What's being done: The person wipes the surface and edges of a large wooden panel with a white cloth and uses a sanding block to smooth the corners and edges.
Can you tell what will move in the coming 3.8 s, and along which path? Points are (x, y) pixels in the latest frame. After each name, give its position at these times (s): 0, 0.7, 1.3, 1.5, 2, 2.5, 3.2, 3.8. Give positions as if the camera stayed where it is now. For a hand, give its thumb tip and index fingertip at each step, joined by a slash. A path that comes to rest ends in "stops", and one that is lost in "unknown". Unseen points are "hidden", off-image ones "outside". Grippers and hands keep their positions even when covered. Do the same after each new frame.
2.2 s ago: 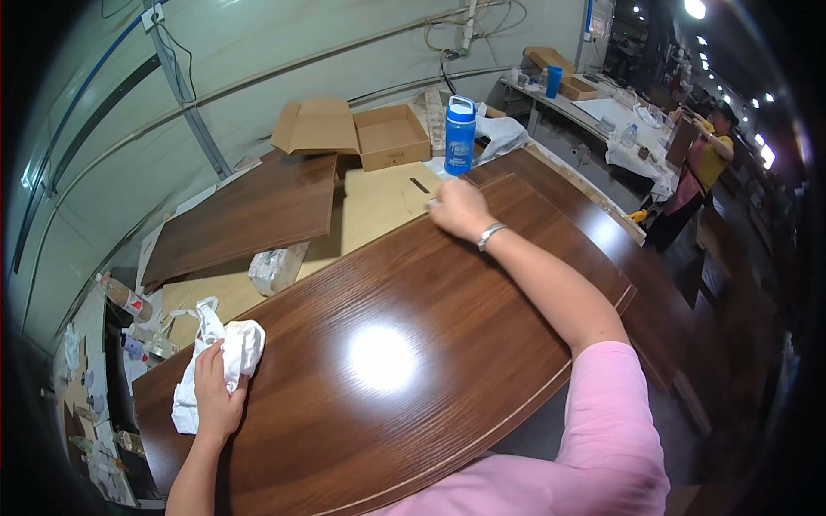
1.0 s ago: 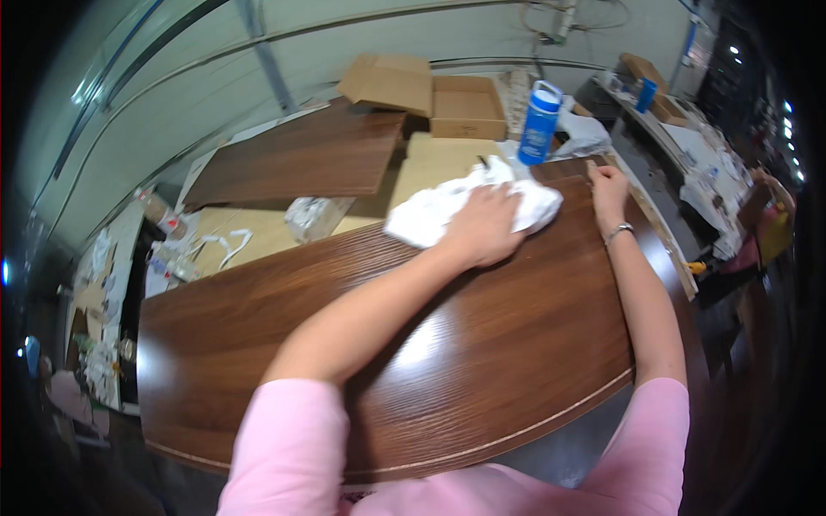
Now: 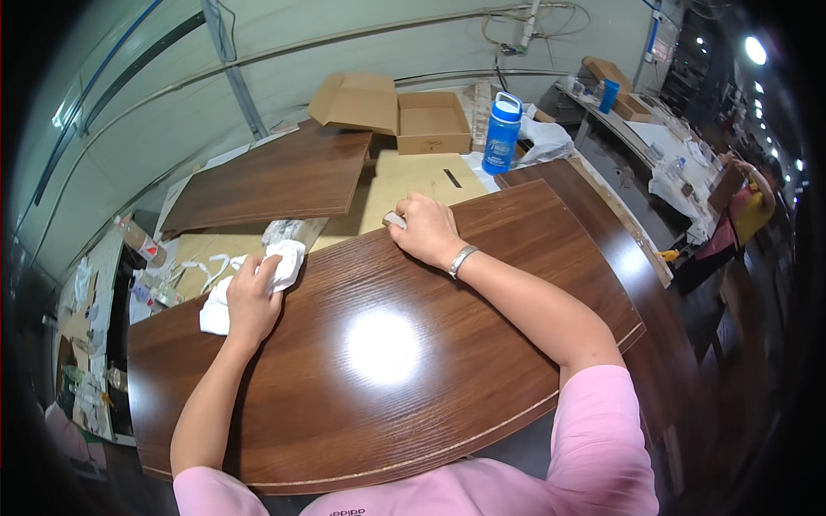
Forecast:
white cloth: (252, 284) (252, 285) (251, 280) (254, 278) (250, 277) (255, 271) stops
small brown filler stick: (394, 221) (552, 175) (574, 218) (560, 205) (640, 304) (658, 341) (632, 340) (566, 395)
left hand: (270, 288)/(277, 261) (264, 290)/(269, 263) (261, 289)/(266, 261) (262, 287)/(268, 260) (253, 287)/(259, 258) (250, 284)/(261, 250) (246, 281)/(257, 249) (251, 277)/(262, 248)
right hand: (395, 220)/(404, 217) (547, 176)/(556, 178) (574, 218)/(572, 216) (561, 208)/(559, 202) (639, 309)/(635, 297) (653, 349)/(652, 333) (625, 341)/(635, 330) (555, 394)/(572, 381)

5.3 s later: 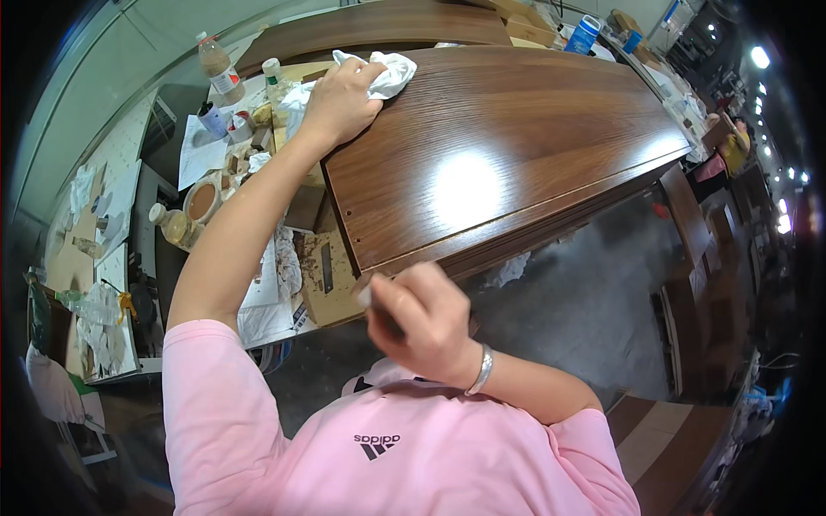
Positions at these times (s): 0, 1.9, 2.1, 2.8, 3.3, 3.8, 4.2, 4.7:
white cloth: (361, 80) (475, 107) (477, 107) (417, 218) (446, 219) (659, 161) (396, 232) (452, 196)
small brown filler stick: (374, 304) (367, 291) (345, 315) (266, 262) hidden hidden hidden hidden
left hand: (370, 98)/(380, 70) (356, 324)/(369, 295) (334, 335)/(341, 314) (274, 259)/(273, 250) (380, 102)/(381, 85) (412, 127)/(408, 105) (410, 127)/(409, 106) (405, 125)/(404, 105)
right hand: (380, 305)/(374, 281) (474, 116)/(470, 103) (475, 117)/(471, 103) (398, 306)/(382, 288) (440, 242)/(443, 202) (685, 168)/(671, 173) (437, 229)/(432, 191) (478, 219)/(482, 189)

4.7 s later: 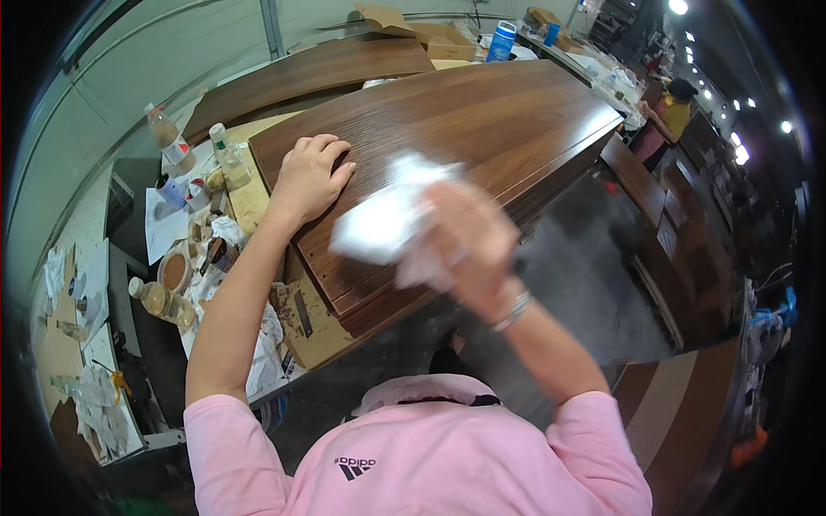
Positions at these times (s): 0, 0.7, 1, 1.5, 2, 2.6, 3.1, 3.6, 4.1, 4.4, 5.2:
white cloth: (398, 219) (417, 226) (557, 151) (561, 141) (619, 103) (559, 95) (555, 82) (533, 63) (548, 96) stops
left hand: (347, 166)/(343, 147) (347, 173)/(345, 152) (338, 173)/(337, 151) (324, 179)/(330, 153) (369, 142)/(363, 114) (564, 106)/(565, 96) (561, 92)/(562, 86) (532, 70)/(539, 59) (547, 116)/(536, 80) (424, 65)/(409, 36) (290, 275)/(268, 260)
right hand: (426, 235)/(421, 207) (417, 260)/(405, 240) (550, 159)/(546, 164) (557, 154)/(555, 144) (619, 98)/(616, 98) (600, 119)/(598, 113) (610, 130)/(600, 125) (607, 142)/(604, 134) (599, 141)/(609, 153) (610, 138)/(610, 145) (619, 119)/(618, 116)

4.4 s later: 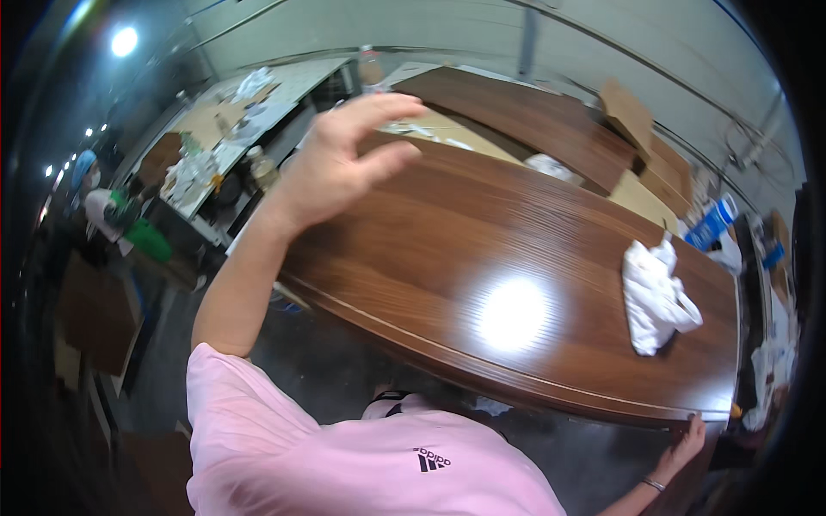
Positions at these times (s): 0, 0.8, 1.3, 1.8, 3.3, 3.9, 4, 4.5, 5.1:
gray-brown sanding block: hidden (343, 220) (358, 281) (429, 346) (647, 395) (247, 278) (236, 270) (237, 206) (294, 232)
left hand: (407, 152)/(420, 112) (342, 240)/(337, 217) (330, 293)/(353, 265) (657, 306)/(681, 277) (642, 310)/(654, 285) (430, 171)/(467, 130) (304, 135)/(341, 108) (244, 213)/(245, 180) (281, 245)/(283, 235)
right hand: (698, 415)/(691, 422) (718, 406)/(722, 402) (366, 332)/(388, 251) (400, 372)/(433, 331) (624, 402)/(658, 382) (254, 315)/(243, 279) (244, 315)/(232, 268) (328, 260)/(341, 191) (644, 309)/(662, 287)

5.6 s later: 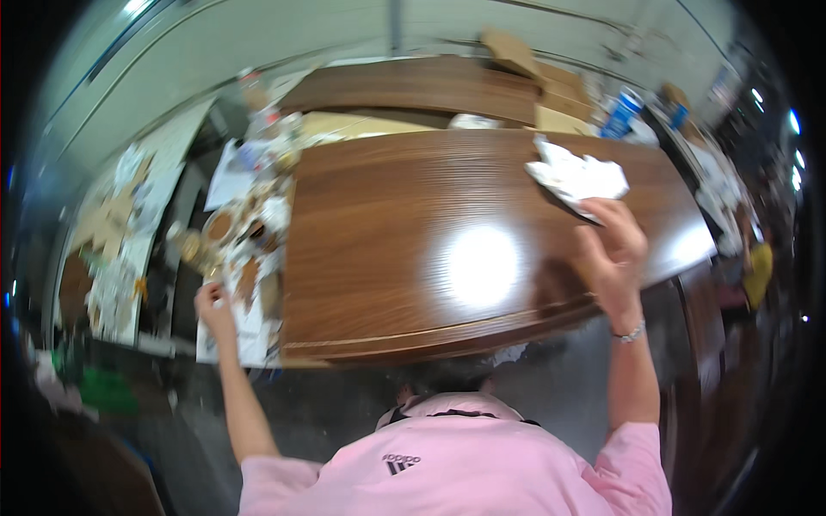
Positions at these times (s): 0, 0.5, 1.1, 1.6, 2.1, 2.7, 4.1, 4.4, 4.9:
white cloth: (577, 178) (633, 195) (578, 178) (575, 177) (574, 178) (518, 187) (397, 175) (395, 177) (368, 183)
small brown filler stick: (214, 289) (581, 263) (668, 283) (691, 268) (703, 265) (627, 301) (628, 315) (650, 304) (452, 258)
left hand: (222, 291)/(215, 285) (565, 252)/(561, 255) (583, 201)/(589, 181) (574, 202)/(583, 182) (575, 200)/(585, 182) (529, 215)/(537, 192) (432, 197)/(433, 175) (431, 199)/(433, 176) (418, 287)/(437, 241)
right hand: (583, 232)/(581, 205) (599, 286)/(573, 247) (664, 287)/(675, 276) (688, 268)/(695, 259) (700, 265)/(703, 256) (621, 302)/(633, 285) (625, 316)/(633, 308) (648, 305)/(654, 298) (452, 281)/(467, 228)

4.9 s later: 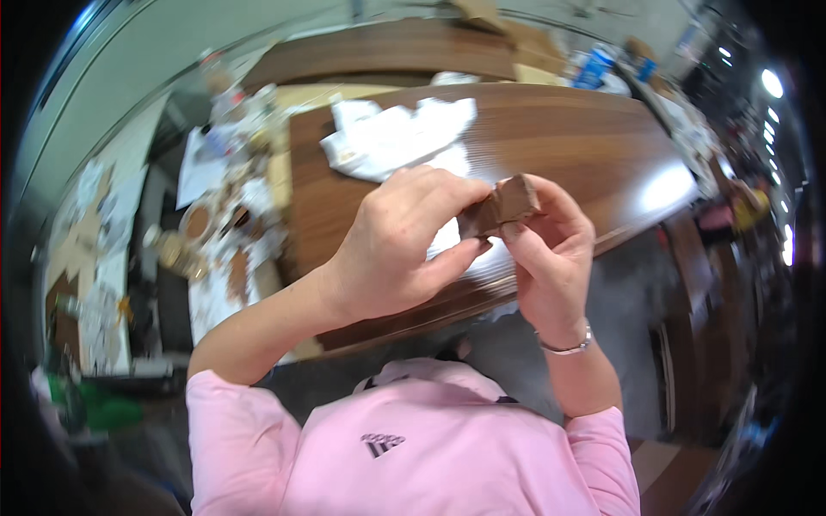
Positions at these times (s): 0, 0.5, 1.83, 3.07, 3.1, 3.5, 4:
white cloth: (398, 139) (384, 139) (603, 187) (659, 166) (662, 167) stops
small brown filler stick: (498, 208) (240, 311) hidden hidden hidden hidden hidden
left hand: (461, 243)/(484, 192) (249, 316)/(240, 308) (451, 161)/(454, 135) (635, 185)/(640, 149) (641, 194)/(652, 165) (654, 184)/(661, 171) (655, 177)/(660, 164)
right hand: (503, 231)/(510, 177) (390, 150)/(390, 114) (594, 228)/(598, 216) (666, 185)/(661, 163) (663, 195)/(661, 168) (646, 231)/(652, 203) (657, 207)/(659, 220)

